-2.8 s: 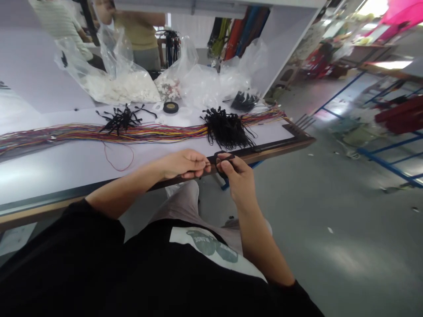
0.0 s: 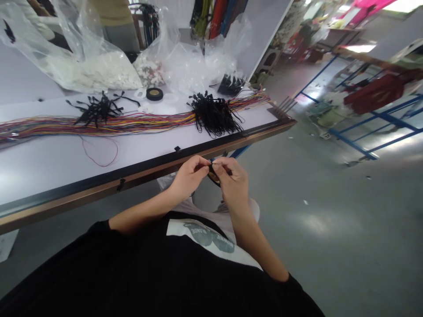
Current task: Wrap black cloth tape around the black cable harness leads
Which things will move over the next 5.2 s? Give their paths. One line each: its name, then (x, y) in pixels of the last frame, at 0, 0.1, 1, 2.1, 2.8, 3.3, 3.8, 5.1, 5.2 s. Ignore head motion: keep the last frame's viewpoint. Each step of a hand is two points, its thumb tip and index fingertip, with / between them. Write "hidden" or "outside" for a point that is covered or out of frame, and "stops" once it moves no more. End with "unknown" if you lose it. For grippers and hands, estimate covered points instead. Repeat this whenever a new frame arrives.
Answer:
black cloth tape roll: (215, 174) (215, 174) (214, 169) (211, 183) (203, 157) (219, 177) (216, 152) (206, 154) (198, 156)
black cable lead with connector: (211, 164) (211, 164) (208, 164) (213, 171) (216, 172) (219, 172) (218, 170) stops
left hand: (207, 168)/(209, 167) (207, 168)/(209, 167) (208, 164)/(206, 167) (212, 177)/(209, 170) (211, 163)/(208, 170) (218, 200)/(214, 180) (215, 171)/(212, 158) (211, 170)/(203, 154) (208, 161)/(210, 163)
right hand: (214, 163)/(210, 165) (213, 164)/(211, 166) (213, 173)/(216, 163) (216, 170)/(213, 169) (224, 162)/(222, 168) (224, 167)/(224, 173) (223, 165)/(223, 169) (217, 167)/(217, 172) (214, 171)/(214, 176)

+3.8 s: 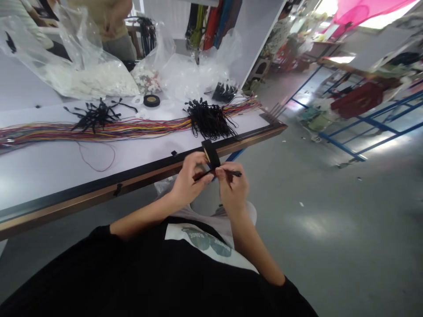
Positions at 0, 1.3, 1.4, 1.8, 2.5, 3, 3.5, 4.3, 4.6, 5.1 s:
black cloth tape roll: (211, 155) (201, 157) (194, 159) (206, 198) (196, 158) (206, 164) (205, 156) (208, 170) (205, 163) (189, 159)
black cable lead with connector: (213, 173) (212, 171) (210, 173) (214, 175) (216, 174) (220, 172) (223, 173) (225, 172) (226, 172) (231, 167)
left hand: (210, 174)/(207, 161) (207, 173)/(199, 157) (203, 164)/(205, 165) (192, 228)/(212, 188) (208, 166)/(204, 166) (211, 199)/(205, 181) (206, 169)/(200, 164) (207, 176)/(203, 173) (202, 173)/(201, 166) (199, 171)/(197, 168)
right hand: (218, 168)/(218, 171) (212, 169)/(212, 174) (210, 173)/(210, 178) (214, 168)/(218, 175) (209, 170)/(211, 175) (214, 168)/(218, 175) (210, 170)/(213, 174) (212, 169)/(215, 173) (211, 168)/(213, 172) (217, 161)/(220, 169)

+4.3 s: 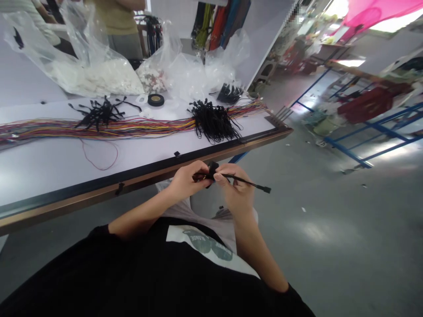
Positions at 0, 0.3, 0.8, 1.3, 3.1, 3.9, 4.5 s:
black cloth tape roll: (212, 173) (208, 165) (193, 161) (214, 170) hidden (200, 156) (214, 196)
black cable lead with connector: (229, 176) (230, 176) (236, 171) (236, 174) (232, 174) (239, 178) (247, 173)
right hand: (216, 173)/(219, 177) (215, 171)/(217, 176) (222, 164)/(224, 173) (217, 169)/(222, 178) (212, 173)/(215, 178) (210, 170)/(213, 173) (218, 169)/(221, 176)

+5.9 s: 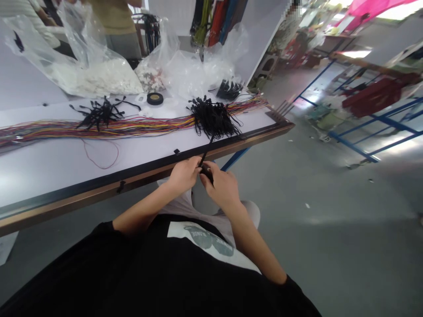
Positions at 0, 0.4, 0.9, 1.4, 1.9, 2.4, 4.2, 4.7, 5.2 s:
black cloth tape roll: (207, 174) (211, 174) (207, 176) (206, 177) (214, 169) (208, 177) (212, 138) (207, 128) (210, 143)
black cable lead with connector: (205, 154) (195, 150) (188, 162) (194, 162) (186, 162) (185, 159) hidden hidden hidden
black cable lead with connector: hidden hidden hidden hidden hidden hidden hidden (189, 118) (199, 145)
left hand: (197, 168)/(201, 165) (205, 174)/(201, 170) (199, 172)/(198, 177) (199, 175)/(200, 178) (196, 172)/(194, 176) (193, 165)/(188, 170) unknown
right hand: (204, 174)/(202, 165) (207, 174)/(202, 168) (205, 175)/(201, 169) (204, 175)/(202, 177) (202, 174)/(198, 176) (215, 170)/(210, 175) (208, 139)/(208, 131) (201, 131)/(202, 121) unknown

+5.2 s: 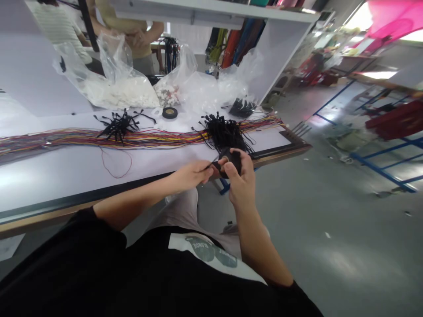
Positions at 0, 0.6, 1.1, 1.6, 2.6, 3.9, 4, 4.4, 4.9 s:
black cloth tape roll: (220, 161) (225, 189) (218, 191) (222, 190) (205, 175) (211, 217) (214, 211) (211, 175) (201, 179)
black cable lead with connector: (210, 165) (210, 179) (208, 188) (209, 186) (208, 198) (219, 193) (220, 194) (219, 190) (221, 189)
left hand: (214, 170)/(213, 177) (211, 183)/(210, 182) (205, 194)/(210, 187) (211, 186)/(212, 187) (216, 194)/(211, 191) (209, 240)/(217, 199) (211, 229)/(216, 200) (211, 190)/(208, 195) (214, 194)/(215, 185)

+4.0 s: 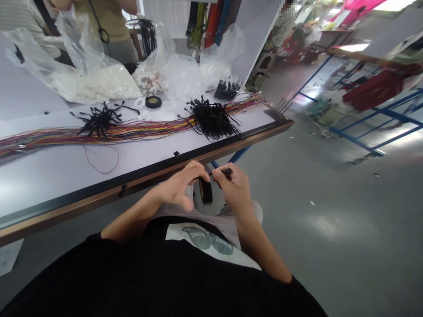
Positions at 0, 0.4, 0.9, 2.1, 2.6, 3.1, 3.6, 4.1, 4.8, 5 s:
black cloth tape roll: (206, 189) (200, 157) (189, 161) (199, 163) (210, 159) (200, 161) (213, 191) (208, 161) (210, 168) (213, 179)
black cable lead with connector: (210, 173) (209, 171) (211, 169) (217, 176) (216, 176) (220, 174) (221, 171) (228, 171) stops
left hand: (203, 206)/(207, 179) (202, 172)/(199, 176) (202, 172)/(205, 166) (198, 155)/(206, 166) (211, 185)/(206, 174) (206, 170)/(211, 169) (211, 206)/(213, 180) (205, 172)/(202, 164) (212, 202)/(211, 182) (208, 178)/(207, 175)
right hand: (213, 170)/(216, 176) (206, 168)/(208, 171) (214, 162)/(215, 169) (212, 170)/(215, 176) (216, 168)/(220, 176) (214, 169)/(218, 174) (214, 166)/(221, 172) (215, 167)/(219, 171) (216, 168)/(222, 175) (217, 168)/(221, 175)

